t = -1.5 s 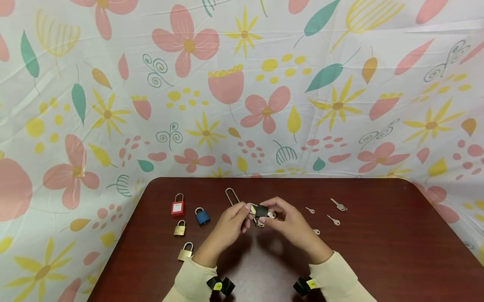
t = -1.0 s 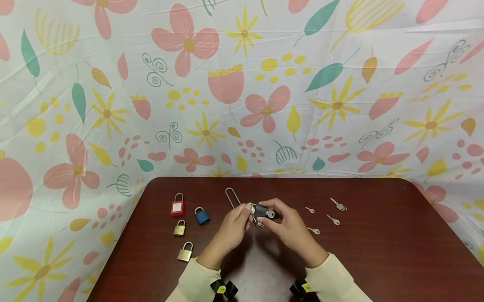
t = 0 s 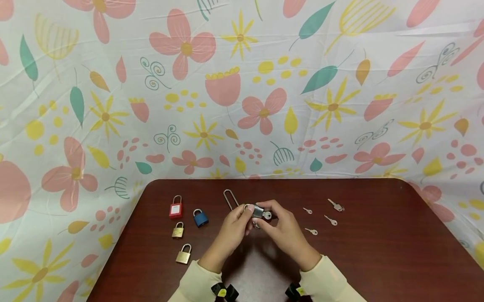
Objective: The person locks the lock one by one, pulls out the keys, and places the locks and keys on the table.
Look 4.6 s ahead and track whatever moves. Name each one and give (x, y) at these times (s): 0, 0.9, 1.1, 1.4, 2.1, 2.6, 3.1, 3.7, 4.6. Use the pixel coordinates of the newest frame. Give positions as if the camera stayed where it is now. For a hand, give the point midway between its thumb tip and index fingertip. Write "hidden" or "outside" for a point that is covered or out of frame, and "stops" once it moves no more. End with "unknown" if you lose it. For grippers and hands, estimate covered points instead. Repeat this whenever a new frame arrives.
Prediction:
black padlock: (256, 211) (251, 208) (252, 208) (252, 209) (249, 208) (244, 207) (239, 202) (233, 199) (234, 200)
round-headed silver key: (267, 216) (258, 215) (258, 215) (258, 216) (257, 216) (255, 214) (259, 209) (277, 198) (292, 206)
left hand: (262, 213) (258, 207) (258, 207) (259, 207) (258, 207) (252, 205) (247, 200) (240, 198) (241, 199)
right hand: (263, 213) (265, 216) (265, 217) (264, 220) (266, 222) (265, 222) (267, 217) (286, 201) (304, 207)

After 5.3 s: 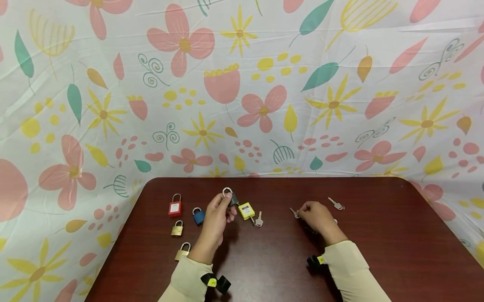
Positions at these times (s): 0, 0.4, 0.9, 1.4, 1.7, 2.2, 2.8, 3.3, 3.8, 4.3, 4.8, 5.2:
black padlock: (232, 198) (231, 198) (217, 204) (214, 219) (213, 227) (214, 240) (214, 243) (216, 246) stops
left hand: (239, 198) (238, 199) (226, 204) (221, 221) (220, 230) (222, 243) (221, 246) stops
right hand: (307, 214) (307, 215) (306, 211) (300, 209) (296, 208) (284, 210) (267, 208) (260, 210) (255, 210) (253, 211) (254, 211) (257, 210)

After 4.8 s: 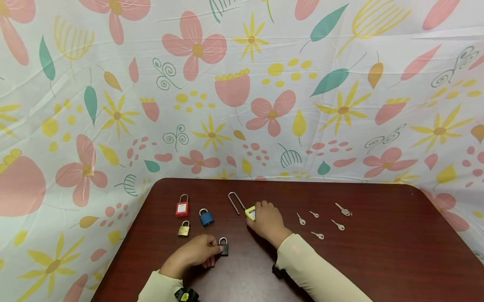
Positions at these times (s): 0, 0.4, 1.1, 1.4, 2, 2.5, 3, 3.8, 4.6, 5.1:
yellow long-shackle padlock: (250, 211) (251, 210) (252, 208) (254, 207) (262, 201) (265, 201) (265, 201) (259, 207) stops
left hand: (228, 252) (227, 251) (235, 241) (247, 225) (249, 198) (254, 199) (252, 197) (247, 194) (250, 198) (254, 199)
right hand: (261, 214) (263, 213) (263, 209) (265, 207) (272, 202) (274, 201) (274, 203) (271, 207) stops

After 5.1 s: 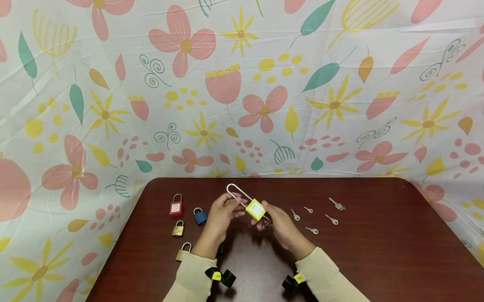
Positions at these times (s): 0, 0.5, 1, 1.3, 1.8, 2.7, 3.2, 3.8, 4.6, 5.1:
yellow long-shackle padlock: (253, 207) (254, 206) (248, 202) (246, 201) (246, 202) (244, 202) (239, 200) (236, 199) (221, 194) (225, 209)
square-headed silver keys: (266, 221) (266, 221) (262, 217) (259, 215) (257, 213) (256, 212) (254, 212) (255, 210) (277, 201) (296, 200)
left hand: (248, 197) (251, 194) (248, 193) (245, 192) (245, 192) (243, 192) (239, 191) (235, 190) (226, 188) (234, 207)
right hand: (265, 207) (265, 206) (266, 204) (262, 214) (261, 216) (259, 215) (258, 213) (260, 213) (283, 198) (302, 203)

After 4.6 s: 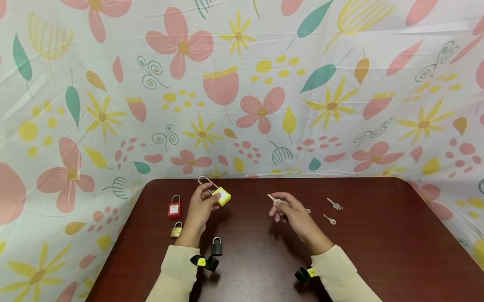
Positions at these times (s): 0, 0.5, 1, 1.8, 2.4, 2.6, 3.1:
yellow long-shackle padlock: (219, 195) (224, 210) (226, 216) stops
square-headed silver keys: (275, 201) (294, 200) (294, 214) (285, 237) stops
left hand: (225, 189) (232, 207) (235, 215) stops
right hand: (281, 199) (300, 203) (304, 218) (295, 240) (294, 242) (293, 240) (294, 238)

